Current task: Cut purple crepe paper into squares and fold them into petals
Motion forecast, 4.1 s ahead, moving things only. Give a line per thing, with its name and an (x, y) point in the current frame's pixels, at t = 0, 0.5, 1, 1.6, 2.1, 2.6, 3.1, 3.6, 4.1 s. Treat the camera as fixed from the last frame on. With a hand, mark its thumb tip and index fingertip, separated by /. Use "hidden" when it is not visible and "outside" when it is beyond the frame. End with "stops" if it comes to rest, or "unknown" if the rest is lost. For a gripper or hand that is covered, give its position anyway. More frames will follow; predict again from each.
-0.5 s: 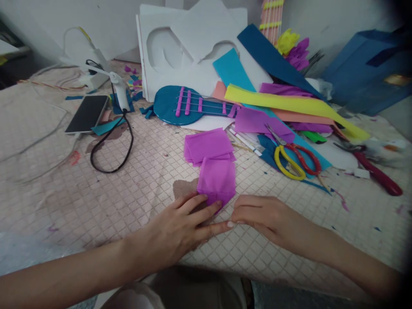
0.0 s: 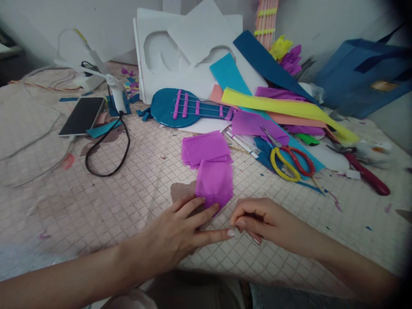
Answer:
left hand: (202, 246)/(233, 234) (200, 246)/(234, 236) (199, 247)/(233, 234) (200, 246)/(235, 235) (201, 246)/(234, 235) (206, 240)/(220, 214) (203, 236)/(216, 214) (206, 200)/(211, 193) (206, 193)/(206, 197)
right hand: (234, 220)/(237, 233) (235, 232)/(239, 240) (237, 231)/(238, 238) (234, 224)/(239, 236) (239, 214)/(248, 229) (237, 222)/(220, 210) (235, 224)/(219, 215) (227, 198)/(222, 195) (224, 195)/(224, 199)

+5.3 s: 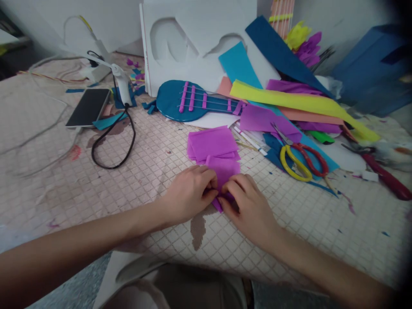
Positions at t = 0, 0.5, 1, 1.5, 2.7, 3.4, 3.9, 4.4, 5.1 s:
left hand: (212, 190)/(212, 191) (210, 221)/(219, 207) (206, 241)/(221, 217) (211, 237)/(224, 215) (212, 241)/(223, 218) (210, 238)/(227, 212) (209, 219)/(224, 203) (217, 233)/(226, 198) (211, 244)/(224, 211)
right hand: (224, 196)/(224, 198) (225, 196)/(223, 196) (224, 197)/(223, 197) (225, 196)/(224, 197) (232, 189)/(229, 192) (240, 209)/(230, 205) (237, 228)/(223, 217) (235, 230)/(221, 218) (241, 221)/(229, 202)

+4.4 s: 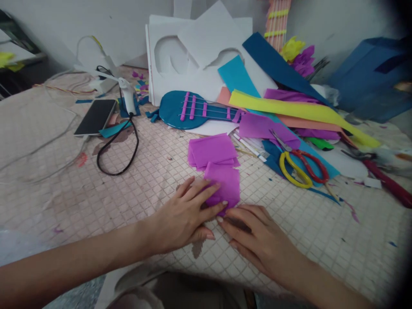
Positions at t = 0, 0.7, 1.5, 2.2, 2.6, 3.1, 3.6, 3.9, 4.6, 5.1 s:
purple crepe paper square: (222, 187) (221, 187) (219, 186) (222, 185) (222, 188) (215, 200) (219, 197) (216, 196) (213, 205) (209, 200)
left hand: (216, 240)/(225, 204) (210, 252)/(223, 218) (208, 256)/(228, 222) (204, 253)/(227, 217) (208, 249)/(217, 208) (202, 215)/(208, 222) (191, 173)/(202, 176) (195, 202)/(205, 181) (198, 218)/(205, 223) (193, 216)/(200, 219)
right hand: (234, 237)/(221, 225) (240, 228)/(228, 209) (248, 217)/(239, 199) (243, 203)/(232, 200) (241, 205)/(233, 206) (234, 215)/(219, 203) (244, 210)/(235, 213) (232, 209)/(226, 216) (239, 221)/(228, 213) (233, 223)/(223, 210)

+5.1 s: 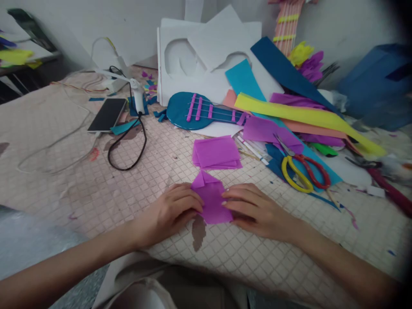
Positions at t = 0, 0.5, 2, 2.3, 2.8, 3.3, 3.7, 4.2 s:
right hand: (233, 221)/(224, 208) (235, 212)/(226, 214) (215, 205)/(221, 209) stops

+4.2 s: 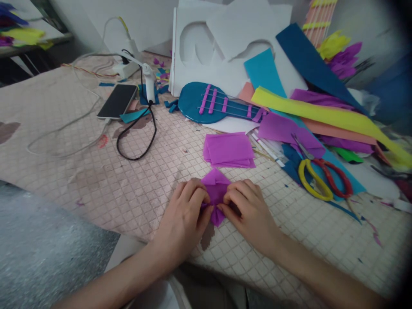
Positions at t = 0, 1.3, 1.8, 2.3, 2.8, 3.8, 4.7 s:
left hand: (208, 205)/(209, 208) (201, 219)/(213, 213) (200, 250)/(217, 230) (190, 249)/(215, 230) (211, 245)/(220, 228) (214, 260)/(223, 230) (214, 262)/(222, 231)
right hand: (222, 203)/(228, 209) (225, 206)/(214, 210) (226, 205)/(215, 209) (225, 206)/(214, 209) (226, 205)/(214, 209) (224, 204)/(215, 207) (227, 204)/(225, 207)

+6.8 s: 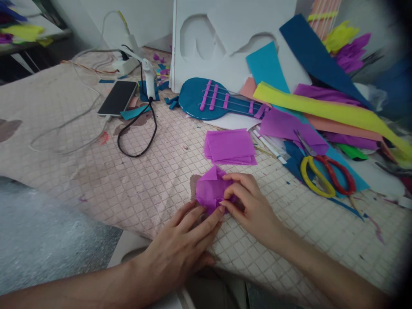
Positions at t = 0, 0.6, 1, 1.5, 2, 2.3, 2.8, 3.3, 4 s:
left hand: (215, 256)/(221, 224) (217, 257)/(223, 223) (209, 212)/(219, 200) (211, 201)/(212, 204) (211, 199)/(214, 199) (211, 198)/(214, 198) (211, 198)/(214, 198) (203, 227)/(215, 215) (207, 236)/(215, 216)
right hand: (227, 199)/(227, 202) (240, 214)/(229, 211) (232, 215)/(222, 212) (231, 216)/(222, 213) (231, 216)/(221, 213) (231, 216)/(222, 213) (234, 220)/(215, 217) stops

